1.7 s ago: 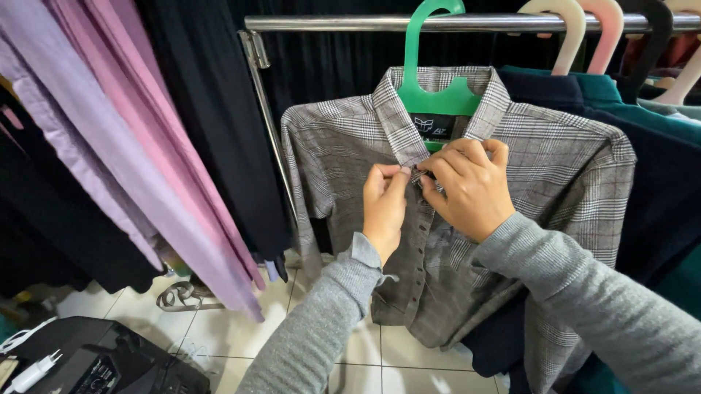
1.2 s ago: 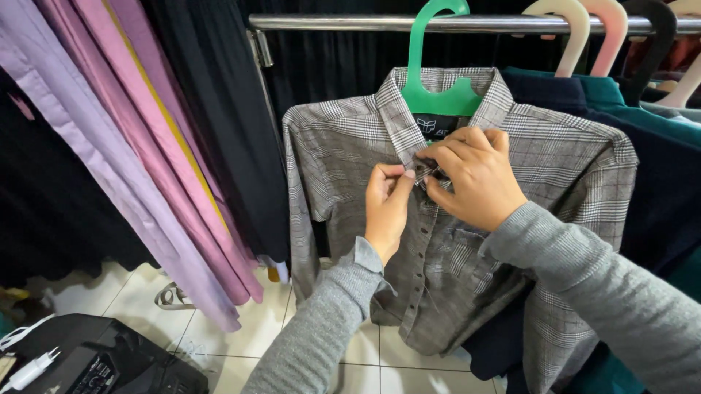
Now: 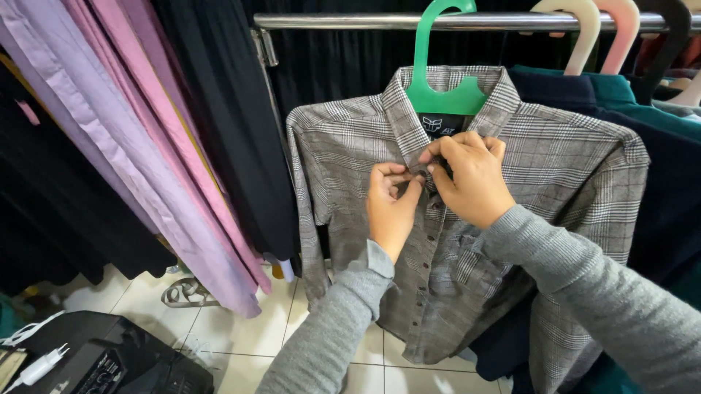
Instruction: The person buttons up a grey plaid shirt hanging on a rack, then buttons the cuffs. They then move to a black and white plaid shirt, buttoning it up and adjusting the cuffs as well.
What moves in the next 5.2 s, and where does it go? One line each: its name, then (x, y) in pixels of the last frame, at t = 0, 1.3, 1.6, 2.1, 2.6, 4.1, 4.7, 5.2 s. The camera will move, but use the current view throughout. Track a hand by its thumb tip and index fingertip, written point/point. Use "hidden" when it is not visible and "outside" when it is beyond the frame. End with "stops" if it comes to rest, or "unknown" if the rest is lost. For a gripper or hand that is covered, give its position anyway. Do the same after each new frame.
left hand: (421, 179)/(404, 172) (411, 186)/(410, 183) (326, 188)/(301, 173) (302, 202)/(293, 197) (360, 210)/(354, 204) (438, 335)/(440, 285) (459, 337)/(449, 306) (438, 321)/(433, 317)
right hand: (431, 170)/(431, 164) (427, 181)/(425, 170) (421, 185)/(419, 183) (421, 185)/(418, 185) (416, 211)/(422, 191) (493, 358)/(481, 324) (496, 333)/(485, 333) (480, 347)/(473, 341)

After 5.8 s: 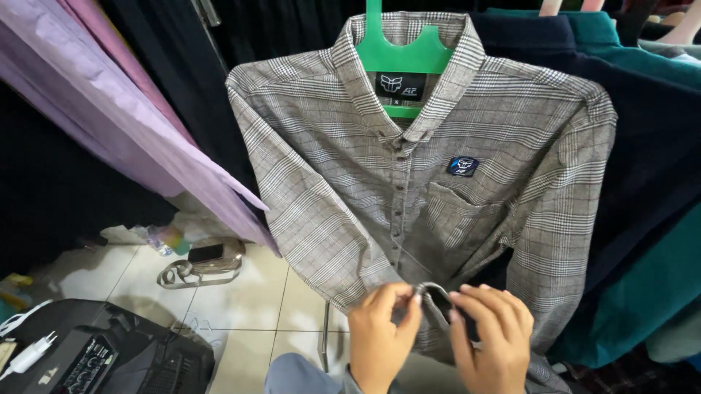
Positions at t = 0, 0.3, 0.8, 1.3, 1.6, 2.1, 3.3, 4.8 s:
left hand: (416, 297)/(413, 297) (425, 301)/(420, 297) (427, 311)/(427, 313) (424, 316)/(426, 318) (438, 309)/(436, 313) (432, 299)/(432, 302) (434, 309)/(434, 310) (397, 281)/(397, 280)
right hand: (455, 309)/(456, 295) (436, 320)/(447, 310) (452, 315)/(452, 309) (432, 328)/(445, 312) (435, 321)/(450, 307) (445, 319)/(450, 318) (461, 312)/(454, 311) (444, 349)/(433, 340)

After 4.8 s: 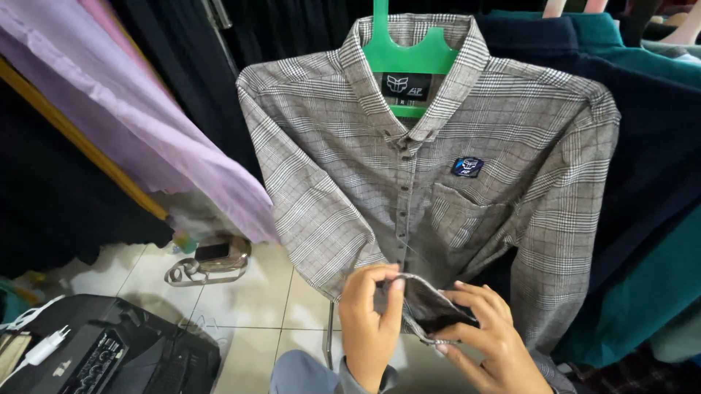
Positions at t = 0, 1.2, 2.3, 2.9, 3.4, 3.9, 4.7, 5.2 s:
left hand: (396, 280)/(396, 279) (452, 325)/(427, 284) (431, 317)/(447, 319) (418, 321)/(433, 322) (420, 312)/(437, 317) (424, 321)/(445, 280) (441, 322)/(444, 302) (443, 322)/(448, 305)
right hand: (443, 347)/(432, 339) (472, 306)/(443, 297) (467, 303)/(467, 296) (456, 310)/(456, 298) (452, 321)/(457, 302) (447, 324)/(450, 303) (461, 311)/(467, 311) (460, 313)/(473, 323)

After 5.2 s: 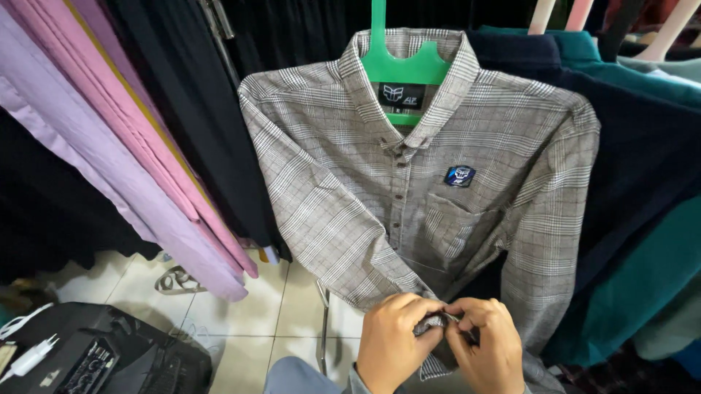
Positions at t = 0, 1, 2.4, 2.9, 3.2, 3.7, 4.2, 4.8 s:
grey plaid shirt: (402, 198) (402, 200) (410, 201) (413, 198) (412, 199) (418, 201) (417, 206) (416, 209)
left hand: (437, 326)/(441, 310) (411, 305)/(410, 297) (517, 380)/(531, 363) (512, 375)/(495, 340) (491, 360)/(499, 343) (410, 315)/(415, 303) (415, 315)/(421, 305) outside/(493, 354)
right hand: (453, 318)/(466, 327) (438, 321)/(437, 319) (625, 332)/(563, 345) (569, 322)/(519, 330) (552, 299)/(515, 324) (591, 283)/(601, 285) (549, 304)/(573, 324) (572, 322)/(569, 294)

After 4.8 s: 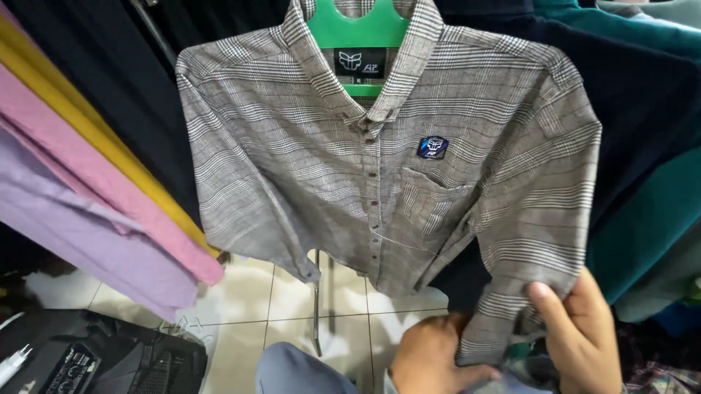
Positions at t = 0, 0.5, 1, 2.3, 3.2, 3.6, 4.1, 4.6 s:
left hand: (500, 378)/(464, 318) (526, 375)/(489, 344) (431, 248)/(415, 236) (396, 272)/(383, 279) (431, 290)/(424, 292) (433, 302)/(419, 312) (441, 296)/(436, 304) (442, 299)/(444, 301)
right hand: (534, 283)/(533, 254) (565, 320)/(566, 285) (486, 341)/(471, 319) (477, 282)/(468, 269) (455, 293)/(452, 278) (458, 289)/(461, 269) (454, 301)/(459, 291) (460, 299)/(462, 303)

